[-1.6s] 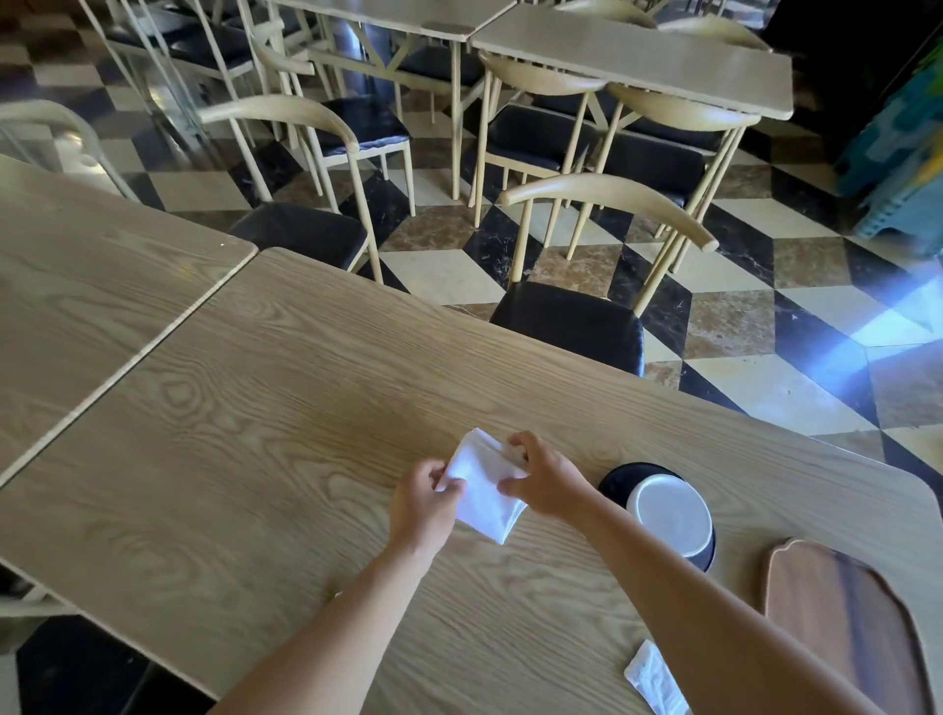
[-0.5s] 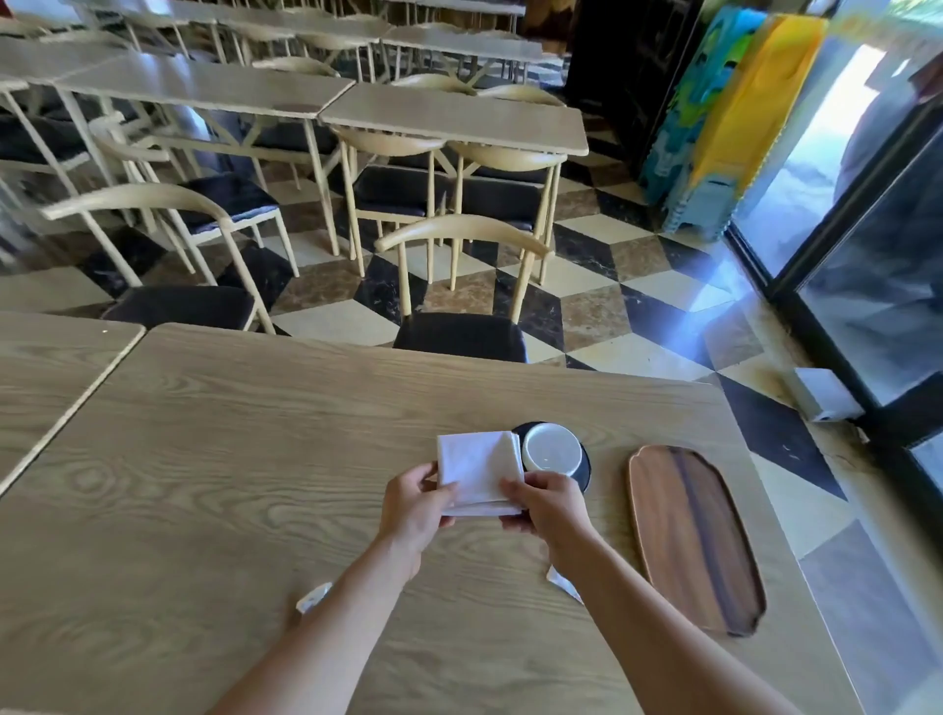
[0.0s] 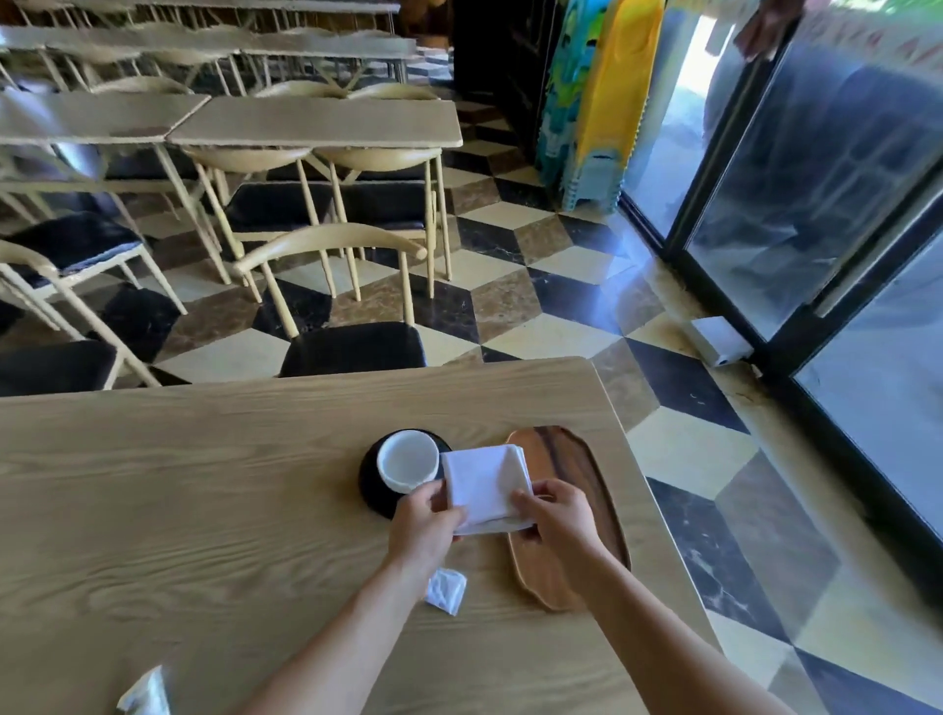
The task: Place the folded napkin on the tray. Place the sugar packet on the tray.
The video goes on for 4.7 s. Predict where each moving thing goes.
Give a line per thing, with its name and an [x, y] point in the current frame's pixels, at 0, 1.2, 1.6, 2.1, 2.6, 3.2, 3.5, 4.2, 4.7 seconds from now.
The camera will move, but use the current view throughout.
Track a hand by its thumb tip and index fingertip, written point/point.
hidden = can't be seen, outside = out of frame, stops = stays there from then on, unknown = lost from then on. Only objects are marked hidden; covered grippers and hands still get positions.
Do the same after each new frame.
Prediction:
folded white napkin: [486, 486] [542, 459] stops
small sugar packet: [144, 694] [144, 694] [144, 694] [144, 694] [144, 694] [199, 681] [310, 633] [353, 633] [350, 623]
small sugar packet: [445, 590] [445, 590] [445, 590] [445, 590] [445, 590] [420, 592] [385, 624] [380, 630] [396, 613]
left hand: [470, 514]/[473, 499] [547, 481]/[529, 461] [523, 480]/[515, 456] [439, 518]/[437, 489] [290, 640]/[283, 608] outside/[199, 695] [306, 657]/[308, 638] [348, 629]/[342, 597] [344, 619]/[341, 614]
right hand: [520, 498]/[523, 501] [572, 462]/[575, 456] [573, 455]/[580, 442] [510, 474]/[511, 475] [428, 561]/[422, 554] [418, 595]/[423, 569] [379, 616]/[393, 591] [373, 629]/[384, 598] [401, 604]/[399, 584]

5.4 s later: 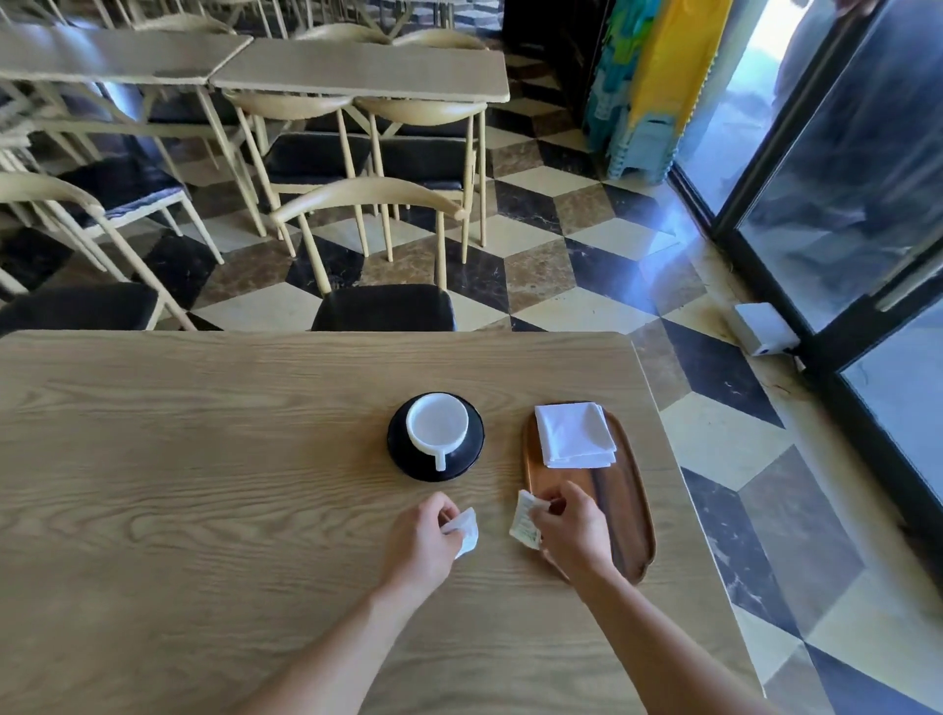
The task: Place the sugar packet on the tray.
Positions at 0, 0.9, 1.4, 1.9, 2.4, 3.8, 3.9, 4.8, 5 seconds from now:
small sugar packet: [463, 532] [584, 502] [583, 505] [580, 503] [573, 480] [578, 500] [577, 500] [586, 497] [585, 495]
small sugar packet: [529, 519] [619, 488] [609, 505] [606, 508] [607, 508] [605, 509] [605, 509] [601, 502] [601, 502]
left hand: [456, 533]/[462, 528] [573, 510]/[576, 508] [576, 516]/[576, 507] [570, 521]/[574, 514] [561, 489]/[564, 481] [574, 526]/[580, 509] [580, 526]/[582, 501] [587, 517]/[585, 481] [587, 516]/[585, 479]
right hand: [543, 508]/[545, 507] [612, 483]/[616, 481] [617, 509]/[609, 488] [622, 511]/[607, 490] [623, 516]/[610, 497] [626, 520]/[614, 506] [625, 517]/[611, 502] [618, 505]/[605, 485] [617, 504]/[605, 484]

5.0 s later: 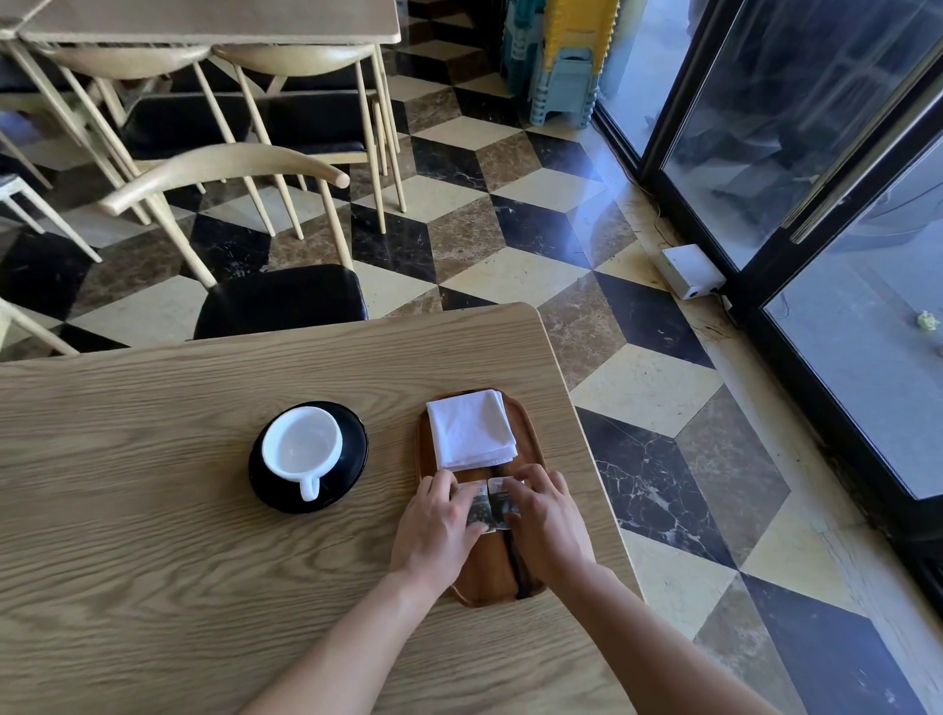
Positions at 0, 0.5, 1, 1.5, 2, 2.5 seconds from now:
left hand: [484, 525]/[480, 483] [480, 525]/[476, 485] [477, 529]/[467, 498] stops

